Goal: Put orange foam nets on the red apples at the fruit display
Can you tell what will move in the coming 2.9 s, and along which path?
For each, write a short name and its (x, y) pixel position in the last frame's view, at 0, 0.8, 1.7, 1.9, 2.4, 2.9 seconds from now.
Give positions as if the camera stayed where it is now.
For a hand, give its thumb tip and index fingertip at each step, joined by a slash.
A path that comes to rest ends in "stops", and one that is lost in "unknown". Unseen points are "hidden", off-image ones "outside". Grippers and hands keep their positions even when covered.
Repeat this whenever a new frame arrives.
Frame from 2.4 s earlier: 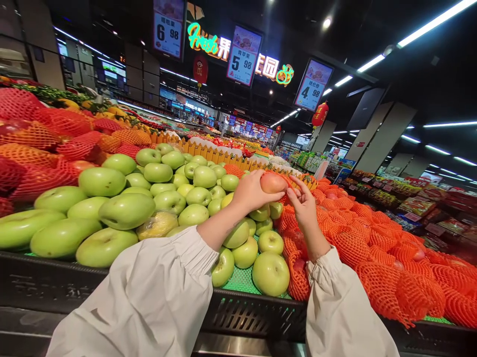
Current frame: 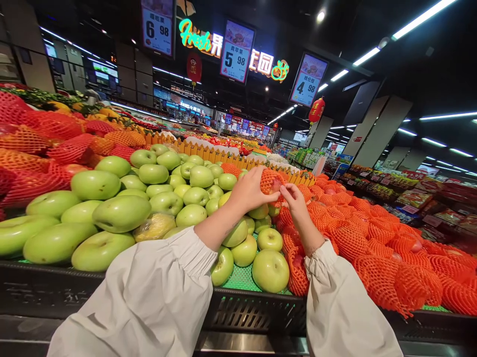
red apple: (271, 183) (269, 186) (269, 182) (277, 194) (276, 193) (279, 187)
orange foam net: (270, 181) (271, 185) (270, 181) (278, 194) (277, 192) (280, 185)
left hand: (277, 193)/(268, 173) (272, 196)/(272, 173) (269, 194)/(270, 169) (276, 203)/(286, 180) (275, 199)/(276, 180) (275, 197)/(269, 184)
right hand: (279, 187)/(281, 188) (274, 195)/(280, 202) (281, 190)/(282, 183) (290, 182)/(287, 175) (272, 196)/(279, 183) (279, 190)/(291, 184)

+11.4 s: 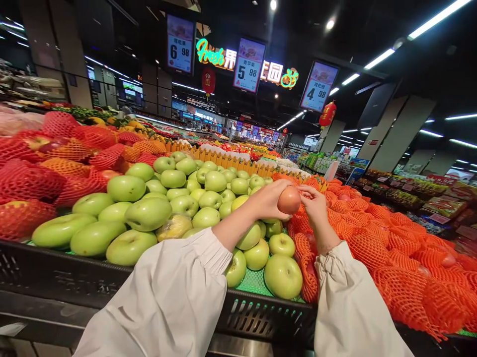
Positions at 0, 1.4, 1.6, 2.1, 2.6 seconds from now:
left hand: (290, 216)/(295, 189) (287, 220)/(296, 196) (285, 219)/(298, 194) (297, 230)/(302, 202) (296, 222)/(297, 200)

